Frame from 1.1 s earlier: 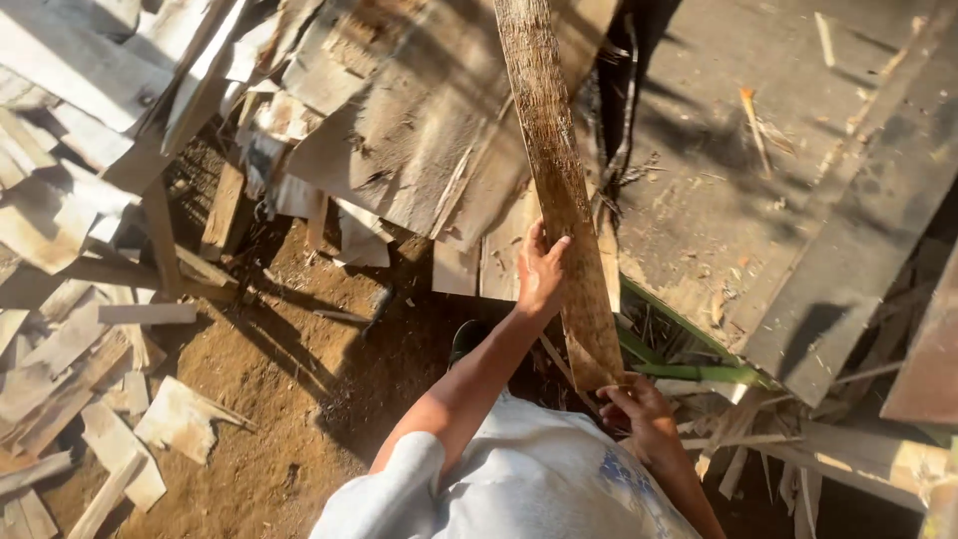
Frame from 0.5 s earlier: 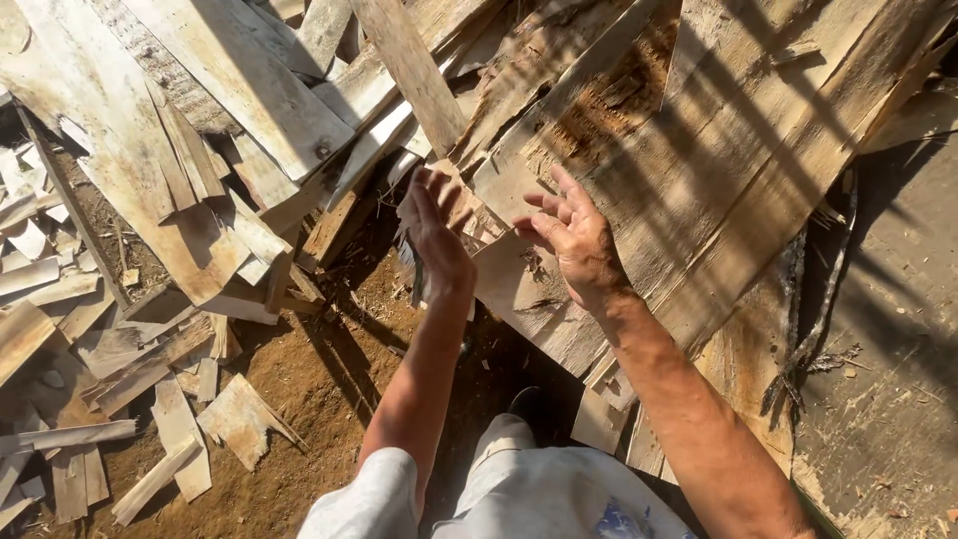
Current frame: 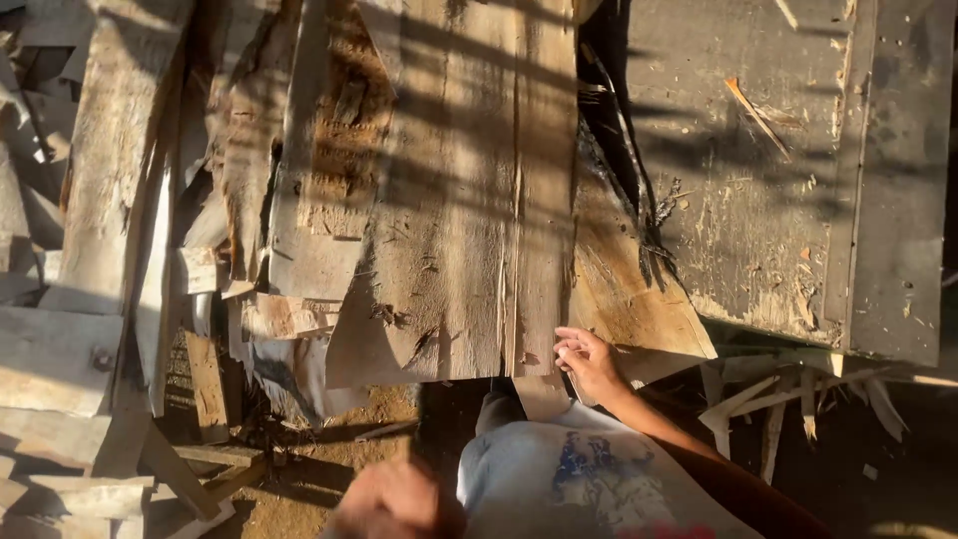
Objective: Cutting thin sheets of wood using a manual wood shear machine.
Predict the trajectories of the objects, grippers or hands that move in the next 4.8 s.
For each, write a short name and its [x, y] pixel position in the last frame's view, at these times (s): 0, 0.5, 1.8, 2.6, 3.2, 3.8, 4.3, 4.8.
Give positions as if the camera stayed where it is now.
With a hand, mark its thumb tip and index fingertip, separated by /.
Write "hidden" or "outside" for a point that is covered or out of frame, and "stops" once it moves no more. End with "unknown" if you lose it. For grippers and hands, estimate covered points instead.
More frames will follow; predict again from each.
wide veneer sheet with dark knot: [464, 187] [464, 187] [527, 195] [517, 181] [610, 180] [604, 172] [588, 172] [707, 207]
veneer sheet with dark bark edge: hidden hidden hidden hidden [446, 97] [442, 124] [430, 166] [460, 180]
long pale veneer strip: hidden hidden hidden hidden hidden hidden [415, 169] [457, 187]
right hand: [559, 352]/[554, 333] [571, 354]/[585, 334] [564, 335]/[589, 304] [588, 307]/[600, 295] [704, 292]/[722, 271] [667, 298]/[686, 283] [615, 304]/[641, 288] [581, 303]/[598, 267]

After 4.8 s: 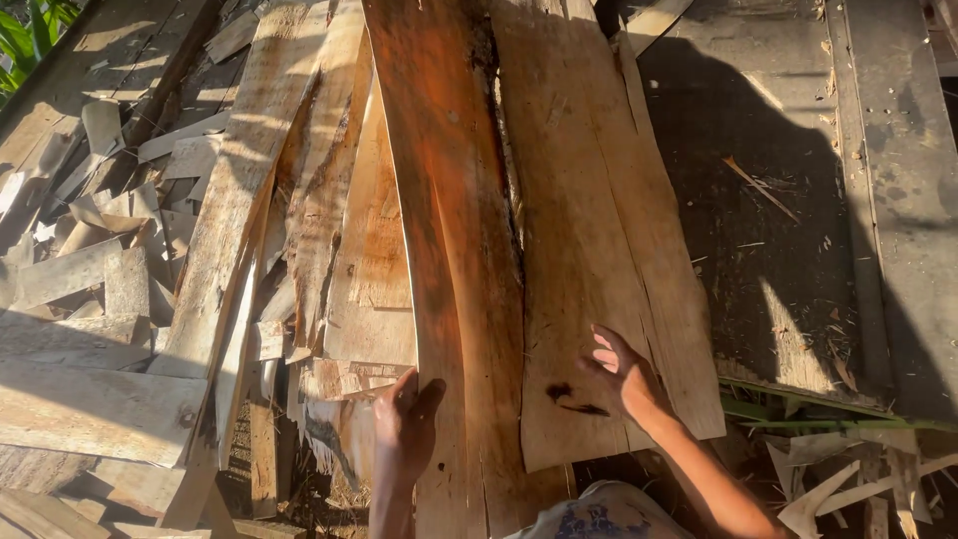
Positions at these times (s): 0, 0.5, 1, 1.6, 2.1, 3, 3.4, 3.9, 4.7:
veneer sheet with dark bark edge: [472, 255] [466, 228] [501, 353] [553, 271] [564, 271] [565, 264] [563, 284] [549, 299] [705, 227]
long pale veneer strip: [424, 255] [417, 194] [537, 283] [666, 264] [676, 264] [746, 238] [742, 229] stops
left hand: [435, 385]/[434, 405] [447, 391]/[441, 375] [480, 354]/[491, 339] [498, 399]/[480, 387] [488, 382]/[490, 377] [508, 420]/[489, 401] [504, 427]/[498, 417] [485, 440]/[478, 433] [716, 411]/[694, 370]
right hand: [585, 360]/[603, 326] [437, 270]/[442, 259] [543, 191]/[528, 173] [689, 323]/[699, 308] [679, 333]/[703, 321] [743, 365]/[766, 337] [665, 375]/[674, 362] [623, 432]/[606, 405] [839, 385]/[824, 321]

